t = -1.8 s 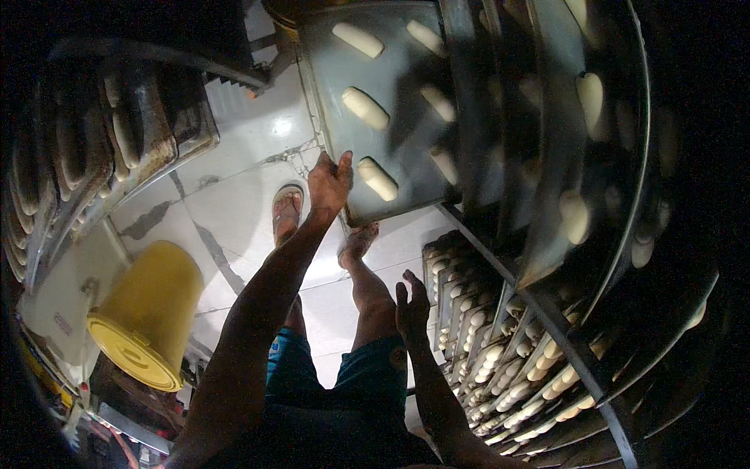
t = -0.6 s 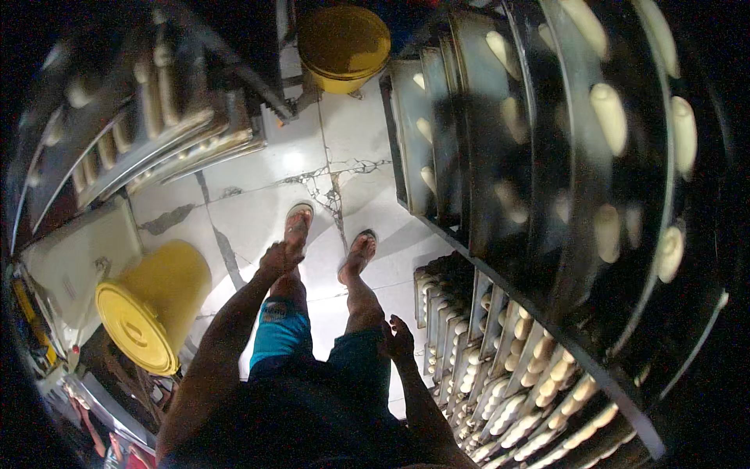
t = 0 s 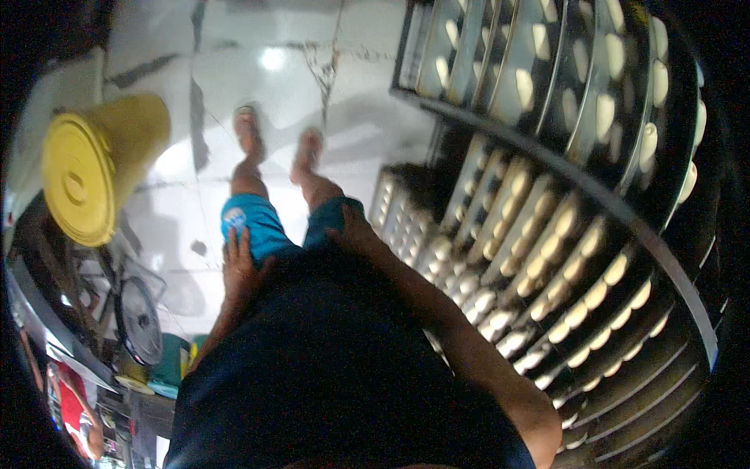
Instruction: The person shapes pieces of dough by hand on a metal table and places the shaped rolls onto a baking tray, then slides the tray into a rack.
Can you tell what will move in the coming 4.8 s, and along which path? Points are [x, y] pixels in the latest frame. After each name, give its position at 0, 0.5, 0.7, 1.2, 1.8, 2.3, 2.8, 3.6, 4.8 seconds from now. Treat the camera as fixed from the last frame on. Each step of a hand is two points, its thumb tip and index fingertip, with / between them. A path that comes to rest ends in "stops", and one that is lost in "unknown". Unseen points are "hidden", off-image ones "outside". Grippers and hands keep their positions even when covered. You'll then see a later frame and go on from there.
piece of dough: hidden hidden hidden hidden hidden hidden [44, 354] [40, 335] [47, 355]
left hand: [266, 259]/[240, 227] [269, 306]/[250, 289] [273, 313]/[255, 300] [264, 282]/[253, 270] [152, 331]/[162, 305] [132, 459]/[117, 457] [75, 329]/[75, 330] [76, 326]/[74, 327] [77, 318]/[70, 322]
right hand: [320, 225]/[343, 198] [314, 256]/[329, 221] [313, 259]/[322, 221] [280, 250]/[278, 218] [173, 215]/[170, 196] [129, 262]/[124, 247] [56, 308]/[51, 302] [41, 315]/[36, 317] [52, 289]/[41, 286]

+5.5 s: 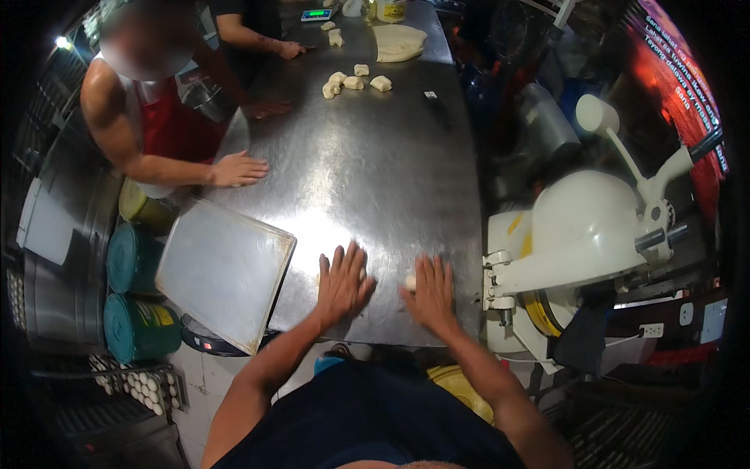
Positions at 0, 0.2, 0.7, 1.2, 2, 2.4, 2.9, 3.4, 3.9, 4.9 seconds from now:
piece of dough: [361, 276] [358, 258] [327, 263] hidden hidden [328, 285] [331, 283] [341, 273] [343, 275] [348, 276]
piece of dough: [412, 283] [412, 280] [416, 286] hidden hidden [402, 294] [396, 291] [398, 284] [389, 289] [380, 289]
left hand: [371, 280]/[356, 249] [360, 269]/[352, 235] [338, 253]/[334, 229] [371, 263]/[367, 237] [367, 288]/[363, 252] [361, 259]/[359, 244] [356, 275]/[345, 256] [352, 287]/[340, 268] [357, 287]/[344, 267] [361, 288]/[349, 271]
right hand: [399, 288]/[423, 258] [407, 274]/[420, 246] [426, 251]/[443, 228] [404, 249]/[420, 226] [404, 266]/[424, 242] [414, 252]/[424, 237] [414, 261]/[428, 263] [414, 273]/[428, 267] [408, 274]/[427, 273] [401, 276]/[419, 271]

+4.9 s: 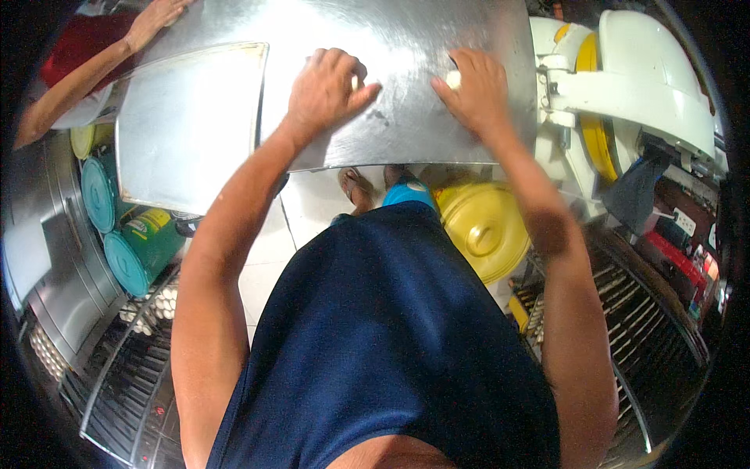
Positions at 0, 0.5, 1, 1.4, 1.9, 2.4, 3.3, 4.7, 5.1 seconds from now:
piece of dough: [354, 81] [353, 84] [357, 101] [360, 114] [373, 122] [373, 109] [205, 177] stops
piece of dough: [454, 80] [455, 77] [452, 74] [451, 104] [475, 119] [451, 102] [216, 90] [208, 101] [208, 101]
left hand: [376, 93]/[354, 75] [378, 88]/[351, 74] [377, 85]/[351, 78] [374, 121]/[355, 77] [392, 146]/[362, 99] [390, 115]/[365, 76] [221, 184]/[209, 158] [179, 108]/[173, 88] [175, 107]/[166, 78]
right hand: [434, 74]/[455, 68] [433, 74]/[456, 71] [430, 75]/[451, 61] [430, 110]/[455, 62] [439, 148]/[457, 101] [431, 113]/[442, 68] [234, 95]/[223, 74] outside outside

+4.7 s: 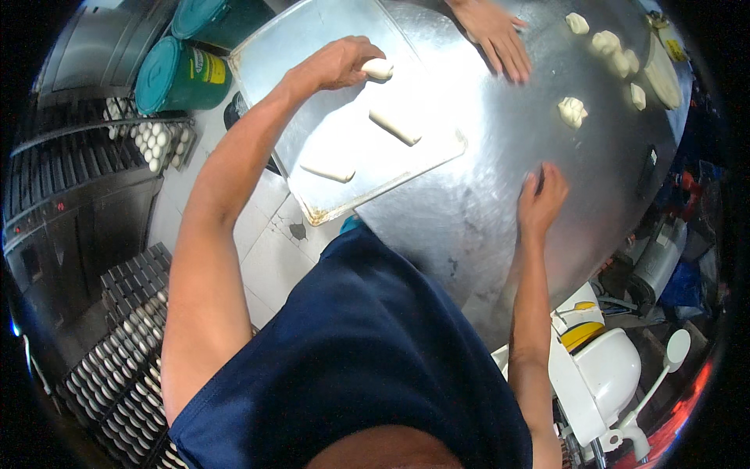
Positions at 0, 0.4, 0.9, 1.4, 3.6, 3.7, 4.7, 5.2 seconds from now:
short rolled piece of dough: [376, 69] [371, 61] [367, 55] stops
piece of dough: [572, 113] [572, 113] [574, 112] [574, 208] [562, 202] [562, 201] [532, 275] [536, 275]
lump of dough: hidden hidden hidden [597, 205] [583, 154] stops
left hand: [361, 73]/[376, 53] [358, 66]/[384, 41] [435, 121]/[447, 97] [504, 200]/[518, 187] [365, 84]/[362, 44] [366, 83]/[365, 46] [505, 214]/[516, 207] [514, 205]/[514, 151]
right hand: [530, 176]/[544, 164] [532, 177]/[545, 165] [558, 109]/[582, 103] [569, 198]/[581, 191] [555, 189]/[565, 188] [554, 190]/[564, 189] [515, 271]/[535, 264] [534, 229]/[563, 225]

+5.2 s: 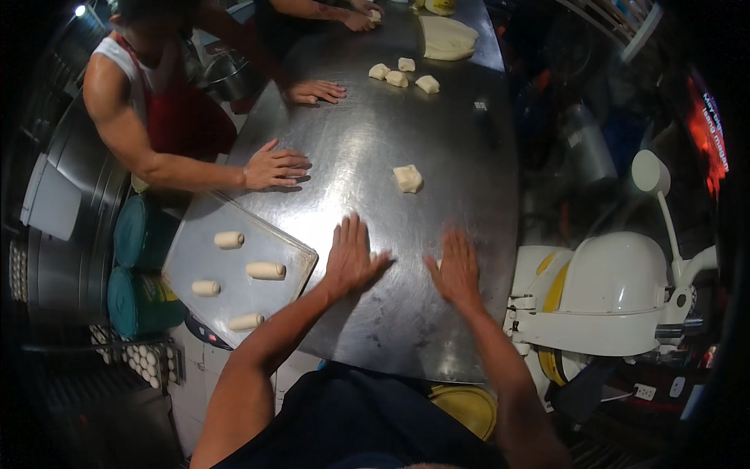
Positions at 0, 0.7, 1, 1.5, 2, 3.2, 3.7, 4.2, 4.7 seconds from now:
piece of dough: hidden [351, 278] hidden hidden hidden [355, 304] [351, 309] [352, 313] [354, 315]
piece of dough: [455, 291] [456, 283] [444, 310] [439, 303] [433, 296] [434, 310] stops
left hand: [387, 263]/[360, 228] [359, 289]/[355, 267] [382, 276]/[376, 248] [381, 310]/[382, 284] [373, 305]/[374, 282] [366, 317]/[354, 300] [367, 321]/[356, 296] [367, 326]/[356, 300] [370, 330]/[357, 302]
right hand: [425, 263]/[450, 236] [447, 297]/[455, 268] [429, 274]/[446, 252] [411, 291]/[424, 264] [420, 288]/[433, 273] [417, 309]/[434, 298] stops

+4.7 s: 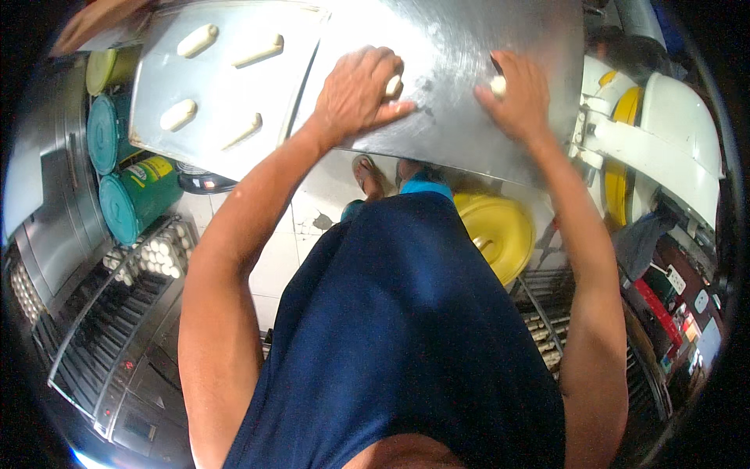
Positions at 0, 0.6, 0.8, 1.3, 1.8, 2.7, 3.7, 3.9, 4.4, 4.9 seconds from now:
piece of dough: [393, 84] [390, 123] [404, 86] [415, 74] [291, 81] [198, 106] [408, 77] [408, 91] [404, 77] [199, 106]
piece of dough: [498, 86] [513, 117] [488, 82] [487, 75] [424, 32] [212, 28] [484, 85] [492, 104] [511, 79] [192, 46]
left hand: [419, 103]/[395, 69] [411, 154]/[386, 95] [423, 85]/[407, 38] [431, 97]/[403, 45] [282, 101]/[281, 72] [201, 118]/[198, 97] [427, 87]/[396, 39] [426, 114]/[404, 61] [396, 98]/[407, 66] [198, 117]/[194, 95]
right hand: [477, 76]/[498, 71] [473, 134]/[497, 88] [467, 79]/[490, 39] [470, 89]/[488, 38] [422, 43]/[419, 22] [218, 36]/[212, 19] [465, 85]/[488, 46] [479, 118]/[497, 75] [512, 95]/[506, 65] [203, 48]/[194, 33]

